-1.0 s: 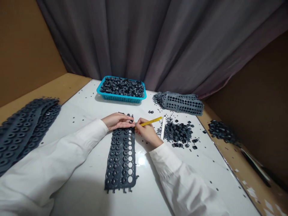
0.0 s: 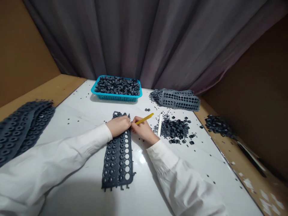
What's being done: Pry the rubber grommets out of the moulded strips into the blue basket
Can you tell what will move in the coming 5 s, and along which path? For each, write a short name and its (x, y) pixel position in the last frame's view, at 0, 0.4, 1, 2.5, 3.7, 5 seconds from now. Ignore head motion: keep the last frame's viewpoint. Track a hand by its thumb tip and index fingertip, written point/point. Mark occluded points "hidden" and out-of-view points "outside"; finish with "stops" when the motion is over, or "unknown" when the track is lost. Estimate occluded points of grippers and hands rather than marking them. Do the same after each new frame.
yellow craft knife: (143, 120) (141, 120) (145, 121) (144, 122) (143, 122) (119, 206)
dark moulded rubber grommet strip: (118, 154) (119, 152) (119, 152) (119, 152) (119, 153) (119, 141)
left hand: (127, 125)/(126, 129) (126, 123)/(127, 125) (127, 127)/(129, 128) (128, 127)/(128, 128) (127, 125)/(127, 126) (117, 111)/(117, 113)
right hand: (133, 124)/(134, 126) (133, 123)/(133, 126) (133, 124)/(134, 127) (134, 125)/(134, 127) (133, 125)/(133, 128) (114, 185)/(110, 187)

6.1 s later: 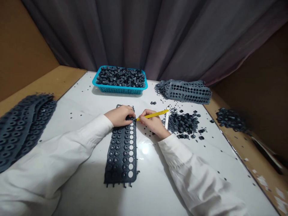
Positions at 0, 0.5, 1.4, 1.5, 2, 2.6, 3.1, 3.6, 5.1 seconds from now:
yellow craft knife: (152, 115) (152, 114) (153, 113) (152, 112) (150, 110) (149, 110) (154, 108) (152, 110) (148, 109)
left hand: (131, 120)/(135, 119) (133, 119)/(132, 121) (131, 114)/(134, 112) (132, 118)/(135, 114) (133, 114)/(132, 117) (133, 114)/(133, 116) (132, 116)/(135, 115) (132, 116)/(134, 115) (133, 110)/(133, 112)
right hand: (141, 118)/(142, 119) (141, 118)/(142, 120) (141, 115)/(142, 116) (141, 115)/(142, 117) (139, 115)/(141, 116) (140, 115)/(141, 116) (142, 112)/(144, 114) (140, 113)/(142, 115) (139, 114)/(140, 115)

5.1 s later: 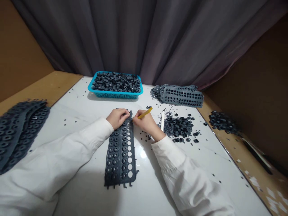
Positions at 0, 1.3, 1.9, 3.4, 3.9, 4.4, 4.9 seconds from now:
yellow craft knife: (144, 114) (153, 107) (155, 115) (154, 123) (156, 122) (152, 123) (150, 129)
small black rubber grommet: (130, 113) (128, 107) (128, 105) (129, 107) (129, 108) hidden hidden
left hand: (129, 115)/(129, 117) (128, 105)/(129, 109) (128, 104)/(129, 110) (128, 105)/(129, 112) (128, 104)/(131, 110) (124, 104)/(124, 113) (122, 105)/(124, 113)
right hand: (135, 119)/(136, 120) (137, 105)/(137, 104) (134, 108)/(135, 109) (134, 110)/(135, 111) (137, 109)/(138, 109) (132, 111)/(133, 112) (128, 116)/(129, 117)

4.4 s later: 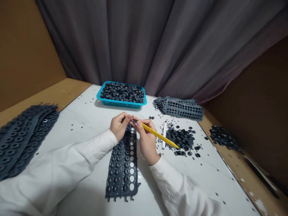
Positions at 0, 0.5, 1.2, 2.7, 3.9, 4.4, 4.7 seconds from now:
yellow craft knife: (157, 134) (155, 140) (155, 141) (164, 132) (170, 126) (172, 129) (173, 130)
left hand: (132, 114)/(130, 122) (130, 115)/(130, 123) (130, 115)/(129, 124) (135, 113)/(127, 127) (136, 118)/(135, 129) (135, 117)/(134, 130) (135, 116)/(138, 127)
right hand: (139, 122)/(139, 123) (135, 126)/(135, 127) (135, 125)/(134, 126) (138, 127)/(140, 127) (147, 120)/(149, 122) stops

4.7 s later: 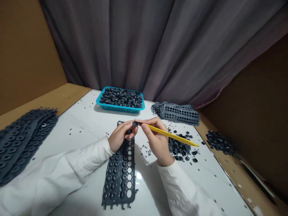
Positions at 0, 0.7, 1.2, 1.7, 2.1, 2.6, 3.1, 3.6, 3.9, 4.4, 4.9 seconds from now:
yellow craft knife: (168, 134) (162, 152) (175, 133) (172, 132) (171, 135) (170, 138) (164, 131) (168, 134) (168, 136) (168, 144) (158, 150)
left hand: (133, 121)/(136, 132) (136, 123)/(132, 134) (136, 126)/(138, 136) (134, 123)/(136, 133) (134, 123)/(136, 133) (134, 123)/(136, 134) (135, 126)/(136, 134) (133, 123)/(133, 130) (134, 125)/(132, 131) (133, 124)/(133, 131) (136, 129)/(135, 137)
right hand: (143, 124)/(145, 126) (141, 128)/(138, 129) (150, 119)/(150, 121) (146, 124)/(148, 127) (143, 125)/(145, 128) (143, 125)/(144, 127) (143, 123)/(143, 125) (143, 125)/(145, 128) (141, 127)/(142, 129) (140, 129)/(140, 129) (140, 129)/(139, 129)

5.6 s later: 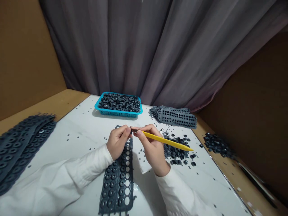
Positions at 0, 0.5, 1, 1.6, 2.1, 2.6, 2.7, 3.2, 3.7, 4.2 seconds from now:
yellow craft knife: (163, 140) (162, 147) (166, 141) (169, 141) (174, 141) (161, 131) (160, 130) (155, 130) (157, 130) (183, 145)
small black rubber grommet: (131, 130) (131, 130) (132, 130) (133, 131) (133, 129) (133, 129) (133, 129) (136, 128) (134, 127) (137, 132)
left hand: (129, 127)/(130, 138) (129, 129)/(129, 140) (131, 126)/(130, 141) (130, 126)/(127, 148) (133, 131)/(135, 143) (133, 130)/(134, 145) (134, 130)/(134, 145) (135, 135)/(130, 128) (134, 130)/(133, 128) (136, 133)/(136, 135)
right hand: (138, 131)/(139, 133) (138, 132)/(138, 133) (142, 132)/(144, 132) (142, 134)/(144, 134) (144, 131)/(146, 132) (149, 127)/(149, 131) (149, 127)/(148, 132) (147, 125)/(147, 129) (148, 124)/(146, 128) (147, 136)/(149, 137)

